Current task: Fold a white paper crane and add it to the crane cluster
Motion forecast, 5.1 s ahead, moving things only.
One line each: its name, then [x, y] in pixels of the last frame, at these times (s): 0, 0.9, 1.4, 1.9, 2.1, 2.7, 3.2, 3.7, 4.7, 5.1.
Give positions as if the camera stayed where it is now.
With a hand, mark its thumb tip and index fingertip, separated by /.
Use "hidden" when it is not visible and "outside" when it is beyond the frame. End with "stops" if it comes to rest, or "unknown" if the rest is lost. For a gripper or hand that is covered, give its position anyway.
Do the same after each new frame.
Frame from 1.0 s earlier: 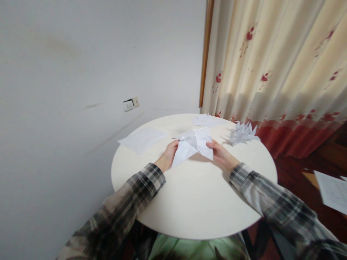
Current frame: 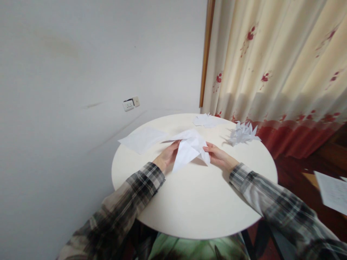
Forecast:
creased white paper sheet: [190, 147] [196, 141] [194, 145] [193, 148] [193, 147] [200, 143] [195, 144] [197, 142] [194, 146] [194, 146]
left hand: [184, 143]/[187, 140] [182, 137]/[186, 137] [180, 142]/[183, 141] [177, 144]/[174, 145] [176, 145]/[173, 145] [174, 136]/[191, 139] [188, 141]/[188, 138] [186, 142]/[186, 137] [186, 142]/[184, 138] [186, 143]/[183, 138]
right hand: [203, 150]/[198, 143] [206, 142]/[209, 137] [206, 144]/[213, 137] [204, 147]/[212, 138] [203, 150]/[210, 139] [205, 143]/[208, 139] [201, 144]/[201, 140] [210, 138]/[209, 134] [206, 141]/[206, 138] [204, 143]/[205, 139]

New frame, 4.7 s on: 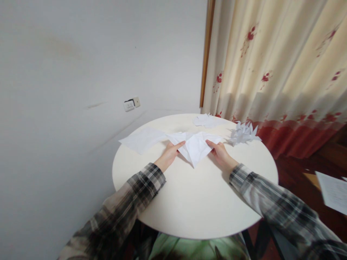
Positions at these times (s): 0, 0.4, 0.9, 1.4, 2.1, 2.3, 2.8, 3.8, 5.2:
creased white paper sheet: [195, 147] [194, 146] [196, 143] [194, 148] [193, 152] [194, 154] [197, 156] stops
left hand: [186, 142]/[185, 138] [186, 143]/[184, 139] [196, 156]/[193, 155] [176, 139]/[172, 140] [194, 159]/[192, 148] [197, 162]/[195, 150] [199, 162]/[199, 156] [197, 154]/[194, 147] [193, 155]/[192, 146]
right hand: [207, 141]/[207, 138] [205, 143]/[206, 139] [207, 141]/[208, 137] [211, 140]/[213, 138] [208, 149]/[209, 145] [209, 145]/[207, 138] [190, 149]/[188, 145] [203, 151]/[204, 144] [196, 150]/[198, 142]

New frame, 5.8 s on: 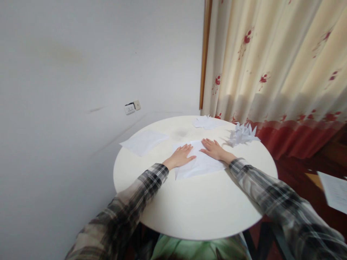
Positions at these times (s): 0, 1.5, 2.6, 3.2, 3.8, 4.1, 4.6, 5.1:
creased white paper sheet: [198, 160] [197, 158] [195, 156] [197, 157] [196, 157] [196, 157] [197, 157] [192, 156]
left hand: [196, 157]/[193, 148] [201, 163]/[202, 152] [202, 164]/[201, 152] [196, 171]/[195, 152] [187, 175]/[189, 155] [186, 176]/[189, 155] [184, 180]/[189, 157] [196, 156]/[198, 148]
right hand: [201, 150]/[201, 142] [207, 159]/[200, 154] [201, 154]/[199, 153] [203, 154]/[200, 151] [203, 155]/[201, 151] [203, 155]/[201, 151] [203, 155]/[201, 151] [199, 154]/[197, 151]

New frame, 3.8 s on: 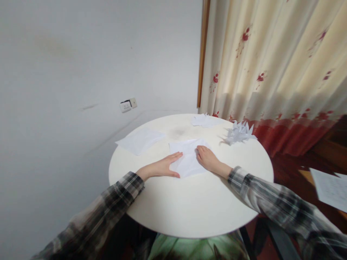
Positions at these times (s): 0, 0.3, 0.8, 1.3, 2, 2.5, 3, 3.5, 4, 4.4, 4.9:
creased white paper sheet: [191, 157] [191, 157] [191, 157] [186, 156] [190, 158] [190, 160] [188, 162] [186, 163] [188, 162] stops
left hand: [180, 178]/[183, 155] [178, 179]/[182, 155] [176, 184]/[183, 158] [190, 156]/[193, 147] [182, 151]/[177, 144] [183, 152]/[187, 147] [187, 153]/[187, 145] [187, 152]/[186, 143] [190, 153]/[190, 145] stops
right hand: [198, 155]/[196, 150] [198, 155]/[196, 150] [198, 155]/[196, 150] [194, 154]/[192, 151] [197, 155]/[195, 150] [197, 152]/[196, 151] [190, 152]/[189, 146] [189, 151]/[187, 144] [190, 147]/[197, 140] [196, 148]/[192, 141] [197, 145]/[196, 141]

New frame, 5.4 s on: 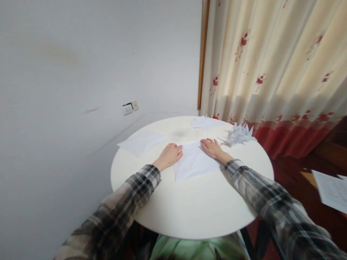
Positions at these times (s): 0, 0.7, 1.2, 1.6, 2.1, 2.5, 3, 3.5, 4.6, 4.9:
creased white paper sheet: [194, 160] [193, 159] [193, 159] [192, 158] [192, 158] [192, 157] [191, 154] [191, 154] [191, 155] [185, 147]
left hand: [181, 152]/[182, 150] [187, 154]/[190, 149] [179, 153]/[181, 153] [185, 156]/[189, 152] [183, 156]/[183, 158] [181, 157]/[180, 159] [189, 162]/[193, 152] [185, 159]/[183, 151] [177, 150]/[174, 140] [171, 147]/[171, 141]
right hand: [202, 145]/[201, 142] [194, 150]/[190, 148] [205, 148]/[202, 148] [201, 152]/[195, 149] [202, 153]/[199, 155] [205, 151]/[205, 152] [200, 158]/[193, 155] [205, 155]/[203, 155] [201, 154]/[204, 145] [203, 150]/[206, 142]

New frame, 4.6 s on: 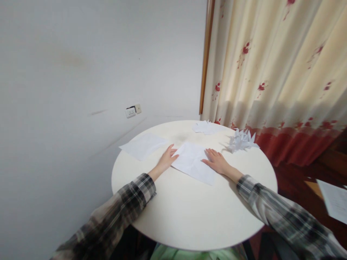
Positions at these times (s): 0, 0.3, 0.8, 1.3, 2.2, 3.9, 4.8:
creased white paper sheet: [193, 161] [187, 153] [143, 139] [144, 142] [139, 142] stops
white paper crane: hidden hidden hidden hidden [230, 144] [186, 143] [187, 149]
left hand: [178, 155]/[175, 145] [171, 152]/[172, 145] [141, 148]/[139, 143] [148, 147]/[138, 143] [178, 154]/[179, 145] [188, 145]/[190, 141] [186, 149]/[183, 141]
right hand: [203, 160]/[206, 150] [206, 156]/[209, 148] [208, 155]/[210, 150] [208, 153]/[208, 150] [222, 149]/[225, 148] [190, 150]/[187, 137] [190, 152]/[189, 149]

